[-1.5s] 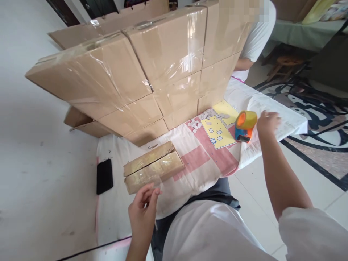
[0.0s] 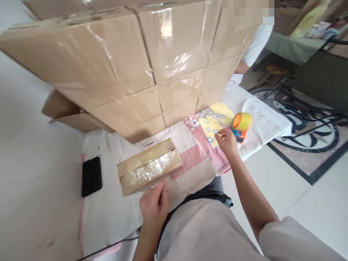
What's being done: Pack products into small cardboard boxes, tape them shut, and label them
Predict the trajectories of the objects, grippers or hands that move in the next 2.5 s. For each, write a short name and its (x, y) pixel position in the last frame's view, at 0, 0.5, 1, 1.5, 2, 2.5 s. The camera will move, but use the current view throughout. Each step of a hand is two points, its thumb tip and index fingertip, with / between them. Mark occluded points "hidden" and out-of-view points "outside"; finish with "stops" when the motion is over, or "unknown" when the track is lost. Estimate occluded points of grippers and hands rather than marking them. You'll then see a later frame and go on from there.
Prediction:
small blue-edged label sticker: (210, 141) (211, 141) (221, 146) (230, 149) (229, 154) (222, 146)
left hand: (168, 187)/(170, 178) (213, 140)/(214, 139) (221, 141)/(219, 141) (230, 152)/(230, 150) (227, 156)/(229, 157) (209, 143)/(208, 146)
right hand: (216, 134)/(218, 134) (224, 147)/(222, 140) (229, 147)/(223, 149) (232, 149)/(227, 154) (232, 155)/(230, 159) (226, 146)/(224, 150)

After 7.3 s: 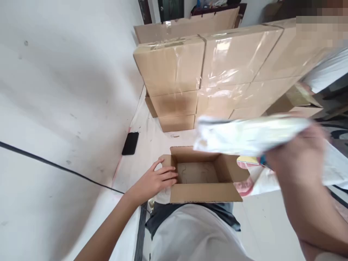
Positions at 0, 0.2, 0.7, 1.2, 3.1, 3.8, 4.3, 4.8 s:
tape dispenser with yellow roll: hidden (284, 154) (284, 154) (284, 154) (296, 240) (275, 155) stops
small cardboard box: (202, 175) (194, 171) (195, 171) (198, 164) (186, 150) stops
white snack pouch: (250, 136) (192, 169) (194, 169) hidden hidden hidden hidden hidden
strip of clear tape: hidden hidden hidden hidden (164, 180) (184, 174) (187, 172) (191, 153)
left hand: (166, 179)/(179, 183) (168, 180)/(179, 182) (173, 186)/(158, 173) (181, 166)/(183, 154) (167, 175)/(166, 178) (181, 169)/(182, 173) (187, 175)/(185, 167) (170, 152)/(179, 139)
right hand: (250, 135)/(241, 125) (215, 165)/(201, 160) (237, 180)/(226, 159) (232, 155)/(222, 140) (321, 220)/(290, 222) (242, 169)/(240, 167) (194, 166)/(192, 170) (203, 156)/(206, 160)

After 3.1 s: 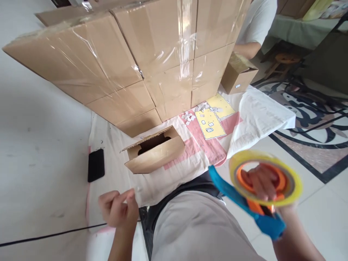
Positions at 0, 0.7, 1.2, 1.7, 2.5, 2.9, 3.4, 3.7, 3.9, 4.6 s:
tape dispenser with yellow roll: (260, 190) (235, 121) stops
small cardboard box: (154, 150) (154, 150) (154, 150) (156, 149) (153, 149) (151, 150) (151, 150) (154, 145) (154, 144) (179, 150)
strip of clear tape: (139, 191) (159, 175) (161, 172) (159, 150) (154, 150) (153, 146) (153, 146) (153, 146) (153, 146) hidden
small blue-edged label sticker: (203, 123) (203, 123) (203, 123) (203, 123) (203, 123) (203, 123) (200, 127) (180, 139) (181, 136) hidden
left hand: (136, 187)/(136, 190) (149, 174)/(153, 177) (159, 176)/(157, 168) (136, 158)/(141, 141) (155, 160)/(157, 154) (212, 177)/(211, 182) (200, 171)/(202, 170) (159, 155)/(157, 143) (159, 155)/(157, 143) (153, 165)/(155, 154)
right hand: (271, 168)/(253, 178) (206, 148)/(204, 147) (157, 167)/(157, 172) (160, 154)/(164, 157) (198, 116)/(201, 107) (208, 125)/(205, 121) (199, 127)/(199, 128) (179, 139)/(178, 137) (180, 138)/(178, 137) (205, 160)/(210, 128)

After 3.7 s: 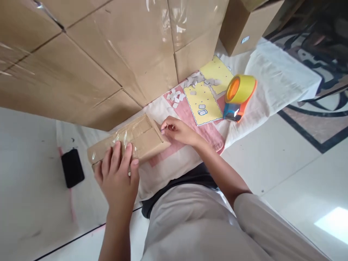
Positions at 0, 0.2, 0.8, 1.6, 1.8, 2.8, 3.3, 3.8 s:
small cardboard box: (129, 143) (128, 141) (159, 149) (260, 45) (260, 43) (261, 34) stops
left hand: (133, 158)/(128, 142) (134, 158)/(128, 142) (129, 172)/(118, 164) (165, 161)/(165, 147) (150, 159)/(148, 147) outside outside outside
right hand: (161, 131)/(161, 128) (164, 130)/(161, 128) (193, 166)/(200, 115) (258, 52)/(286, 38) unknown

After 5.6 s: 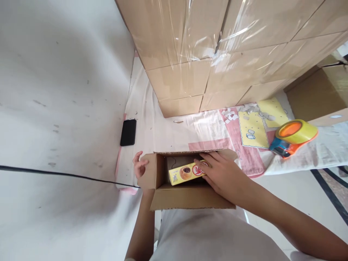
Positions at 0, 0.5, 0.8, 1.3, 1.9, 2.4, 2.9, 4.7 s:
tape dispenser with yellow roll: (293, 138) (293, 138) (293, 138) (293, 138) (290, 134) (265, 163) (246, 168) hidden
small cardboard box: hidden (201, 186) (203, 190) (201, 174) (195, 142) (192, 140) stops
yellow snack box: (188, 173) (201, 176) stops
right hand: (206, 172)/(195, 162) (238, 162)/(239, 152) (237, 187)/(225, 168) (226, 179)/(220, 166) (299, 125)/(304, 129) (286, 161)/(266, 159) (259, 183)/(243, 176) unknown

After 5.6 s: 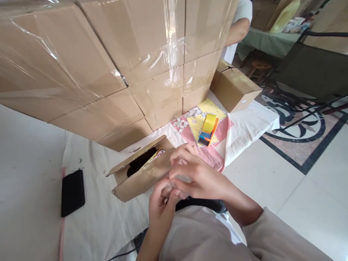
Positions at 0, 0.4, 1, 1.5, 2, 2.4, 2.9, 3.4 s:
tape dispenser with yellow roll: (208, 129) (208, 129) (208, 129) (209, 125) (231, 118) (233, 120) stops
small cardboard box: (142, 170) (144, 164) (146, 160) (149, 160) stops
strip of clear tape: (174, 181) (153, 162) (148, 158) (154, 156) stops
left hand: (179, 188)/(175, 180) (135, 174)/(128, 158) (152, 174)/(149, 159) (157, 174)/(162, 164) stops
right hand: (172, 183)/(169, 183) (163, 169)/(166, 172) (187, 123)/(200, 104) (206, 126)/(211, 115) (228, 121)/(236, 109) (201, 133)/(199, 130) (204, 132)/(202, 134) (201, 136)/(203, 135)

